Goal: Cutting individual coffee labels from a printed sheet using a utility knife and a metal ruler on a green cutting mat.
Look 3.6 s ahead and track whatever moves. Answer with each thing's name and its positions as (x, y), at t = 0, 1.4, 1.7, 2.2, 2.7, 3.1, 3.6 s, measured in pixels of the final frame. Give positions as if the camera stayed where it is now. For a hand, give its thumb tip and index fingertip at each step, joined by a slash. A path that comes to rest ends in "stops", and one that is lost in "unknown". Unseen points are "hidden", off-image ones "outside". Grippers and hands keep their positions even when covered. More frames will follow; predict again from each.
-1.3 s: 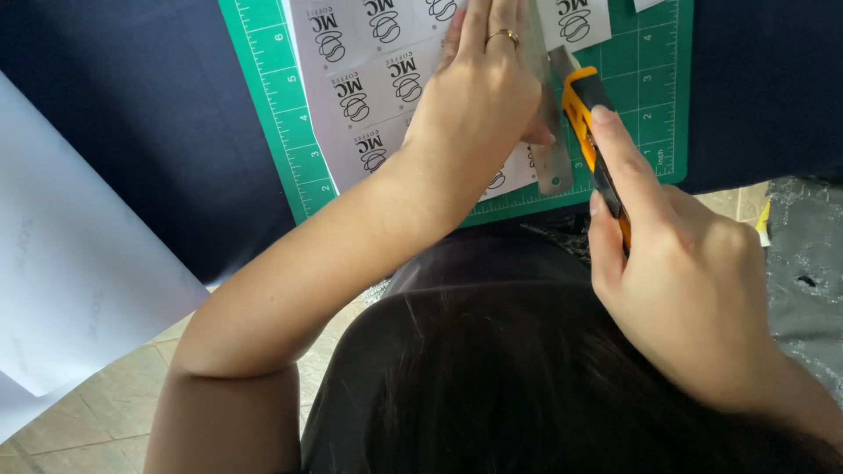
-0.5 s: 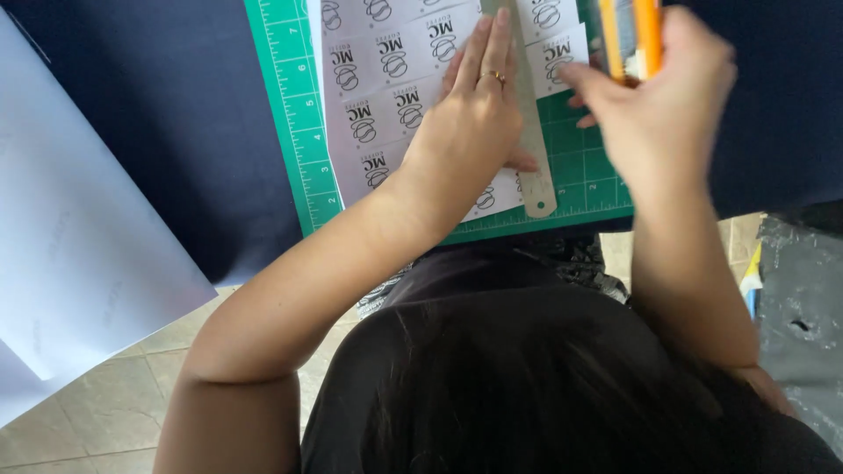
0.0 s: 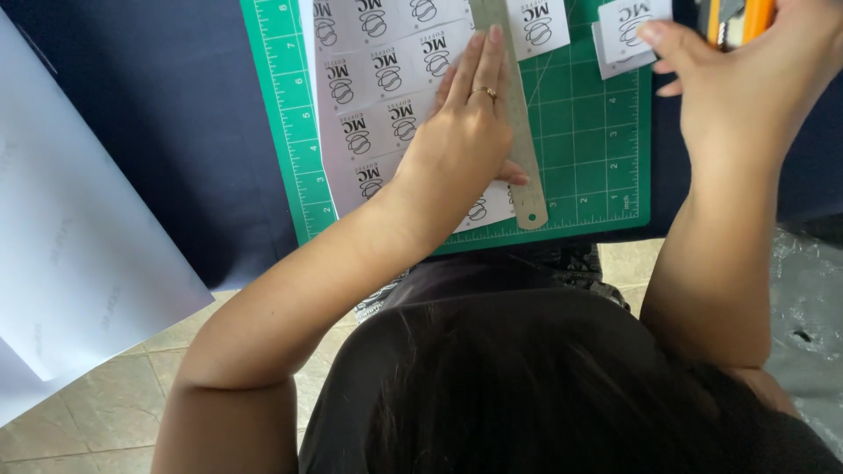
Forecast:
orange and black utility knife: (738, 20) (636, 30) (620, 48) (648, 17) (601, 4) (598, 8) (596, 11)
square white coffee label: (635, 26) hidden (623, 47) stops
left hand: (515, 186)/(502, 52) (511, 193)/(502, 51) (516, 191)/(504, 53) (483, 110)/(494, 53) (492, 104)/(496, 56) (489, 105)/(497, 54) (488, 103)/(496, 29)
right hand: (646, 16)/outside (601, 40)/outside (548, 110)/(597, 82) (579, 16)/outside (550, 2)/outside (548, 3)/outside (550, 6)/(577, 10)

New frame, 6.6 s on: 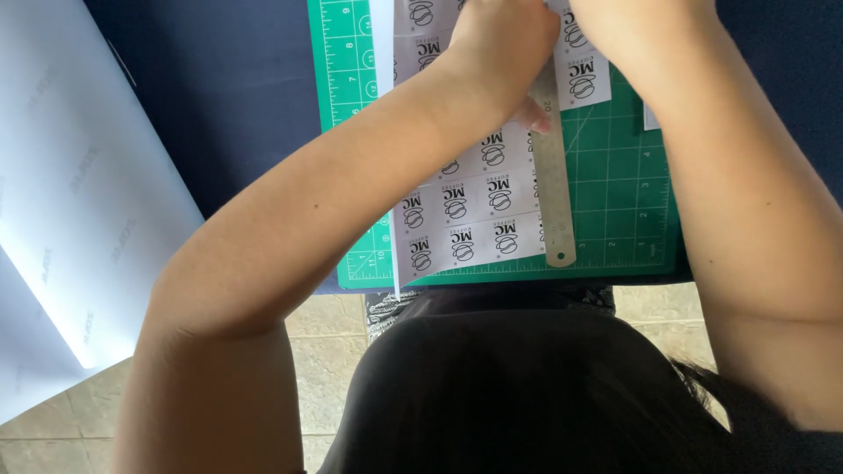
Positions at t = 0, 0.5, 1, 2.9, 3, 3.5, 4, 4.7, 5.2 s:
square white coffee label: (584, 79) (584, 79) (584, 79) (592, 75) (614, 48) (605, 36) (696, 29) (695, 76) hidden
square white coffee label: (576, 33) (576, 33) (576, 33) (576, 33) (576, 33) (576, 33) outside (661, 56) hidden
small stack of coffee labels: hidden hidden hidden hidden hidden hidden hidden (676, 84) (708, 19)
left hand: (542, 138)/(513, 56) (544, 134)/(509, 65) (547, 134)/(515, 64) (553, 52)/outside (566, 25)/outside (591, 28)/outside (591, 38)/outside (611, 83)/(626, 23) (667, 63)/(716, 5)

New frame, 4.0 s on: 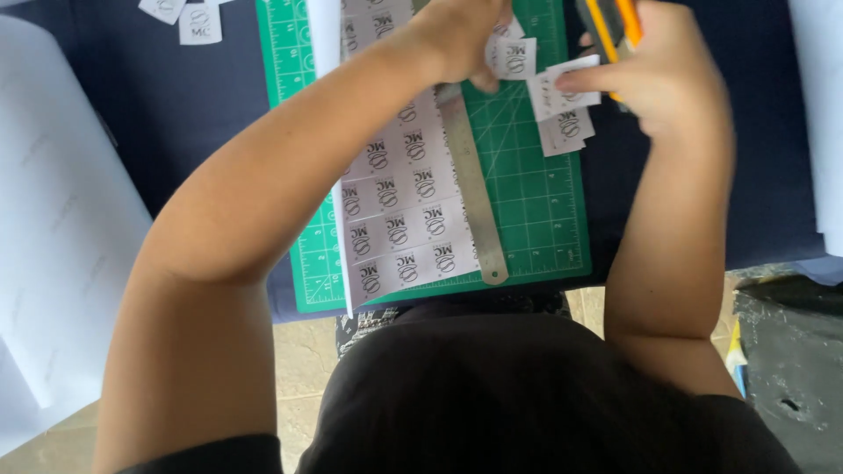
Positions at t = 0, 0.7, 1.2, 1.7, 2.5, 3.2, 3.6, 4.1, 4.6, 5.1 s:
orange and black utility knife: (610, 26) (607, 58) outside outside (603, 78) (528, 46) (485, 128) (503, 177) (575, 150) (611, 159)
metal ruler: (460, 138) (460, 138) (460, 138) (460, 138) (460, 138) (460, 138) (460, 138) (446, 47) (485, 42) (508, 69)
printed sheet of coffee labels: (395, 158) (395, 158) (395, 158) (395, 158) (395, 158) (395, 158) (395, 158) (376, 109) (415, 91) (411, 102)
square white coffee label: (564, 87) (573, 121) hidden hidden hidden hidden hidden hidden hidden hidden
square white coffee label: (512, 58) (529, 106) hidden hidden hidden hidden hidden hidden hidden hidden
small stack of coffee labels: hidden (566, 128) (569, 79) (486, 35) outside hidden hidden hidden hidden hidden
left hand: (493, 97)/(502, 34) (514, 130)/(518, 85) (534, 110)/(567, 69) (466, 33)/outside outside (397, 174)/(384, 165) (430, 242)/(424, 243) (426, 227)/(358, 141) (464, 208)/(395, 111) (439, 206)/(418, 117)
right hand: (557, 91)/(589, 29) (559, 146)/(606, 97) (557, 103)/(600, 35) (530, 70)/(565, 30) (550, 155)/(552, 142) (481, 103)/(497, 91) (456, 199)/(478, 165) (502, 227)/(529, 198) (577, 208)/(605, 186) (588, 221)/(610, 200)

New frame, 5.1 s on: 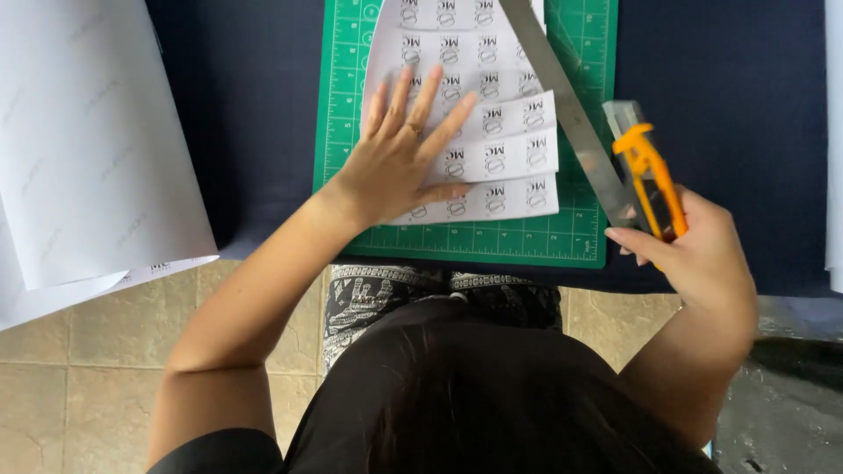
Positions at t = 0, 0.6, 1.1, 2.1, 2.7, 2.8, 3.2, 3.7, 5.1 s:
orange and black utility knife: (647, 178) (726, 285) (590, 300) (559, 285) (556, 283) (560, 282) (559, 279) (548, 184) (537, 242)
metal ruler: (556, 82) (626, 146) (531, 183) (500, 209) (494, 209) (494, 209) (494, 210) (502, 210) (521, 223)
printed sheet of coffee labels: (461, 92) (468, 104) (467, 133) (456, 145) (453, 135) stops
left hand: (473, 193)/(474, 101) (463, 179)/(479, 163) (467, 174)/(490, 154) (515, 221)/(500, 141) (512, 222)/(503, 140) (513, 221)/(503, 139) (513, 221)/(503, 138) (508, 227)/(504, 134) (517, 223)/(493, 125)
right hand: (613, 234)/(638, 218) (639, 313)/(666, 305) (529, 336)/(551, 330) (511, 330)/(530, 322) (511, 323)/(530, 319) (512, 322)/(532, 320) (522, 317)/(539, 311) (548, 213)/(558, 161) (538, 278)/(545, 217)

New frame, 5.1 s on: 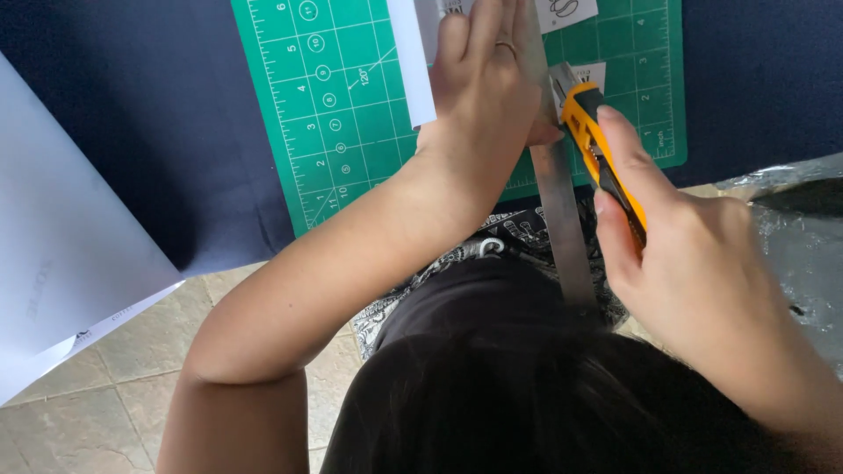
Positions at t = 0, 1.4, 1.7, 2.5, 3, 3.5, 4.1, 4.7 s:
orange and black utility knife: (599, 151) hidden (669, 24) (689, 56) (613, 157) (615, 157) (602, 94) (593, 93)
metal ruler: (544, 125) (534, 115) (535, 119) (537, 108) (536, 119) (534, 119) (538, 128) (543, 137)
square white coffee label: (565, 11) hidden outside stops
square white coffee label: (589, 76) (589, 76) (592, 65) (590, 36) stops
left hand: (552, 129)/outside (543, 136)/outside (541, 136)/outside (549, 129)/(533, 13) (556, 122)/(538, 13) (545, 126)/(532, 16) (536, 130)/(534, 11) (536, 113)/(535, 15)

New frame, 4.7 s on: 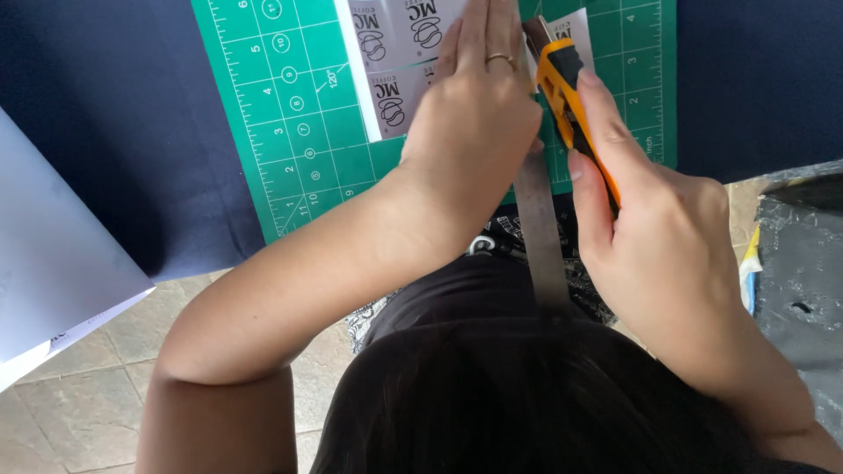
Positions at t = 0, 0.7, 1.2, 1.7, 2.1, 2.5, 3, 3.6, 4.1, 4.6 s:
orange and black utility knife: (573, 108) (584, 175) (719, 46) outside (674, 135) (568, 198) (574, 225) (578, 232) (571, 236) (587, 230)
metal ruler: (529, 145) (526, 147) (516, 125) (508, 121) (526, 138) (502, 135) (494, 146) (488, 141) stops
printed sheet of coffee labels: (406, 37) (406, 37) (406, 37) (406, 37) (406, 37) (413, 61) (432, 72) (391, 79) (355, 78) (355, 78)
square white coffee label: (570, 34) (570, 34) (570, 34) (628, 2) outside stops
left hand: (523, 118)/(520, 16) (520, 140)/(506, 81) (528, 151)/(489, 22) (529, 136)/(487, 30) (516, 84)/outside (405, 106)/(363, 16) (439, 116)/(407, 54) (462, 117)/(442, 26) (488, 137)/(444, 25) (491, 138)/(445, 22)
right hand: (581, 161)/(586, 77) (593, 233)/(594, 149) (598, 92)/(666, 53) outside (605, 214)/(683, 204) (533, 288)/(545, 243) (542, 308)/(555, 264) (552, 310)/(560, 264) (545, 313)/(551, 267) (554, 305)/(569, 264)

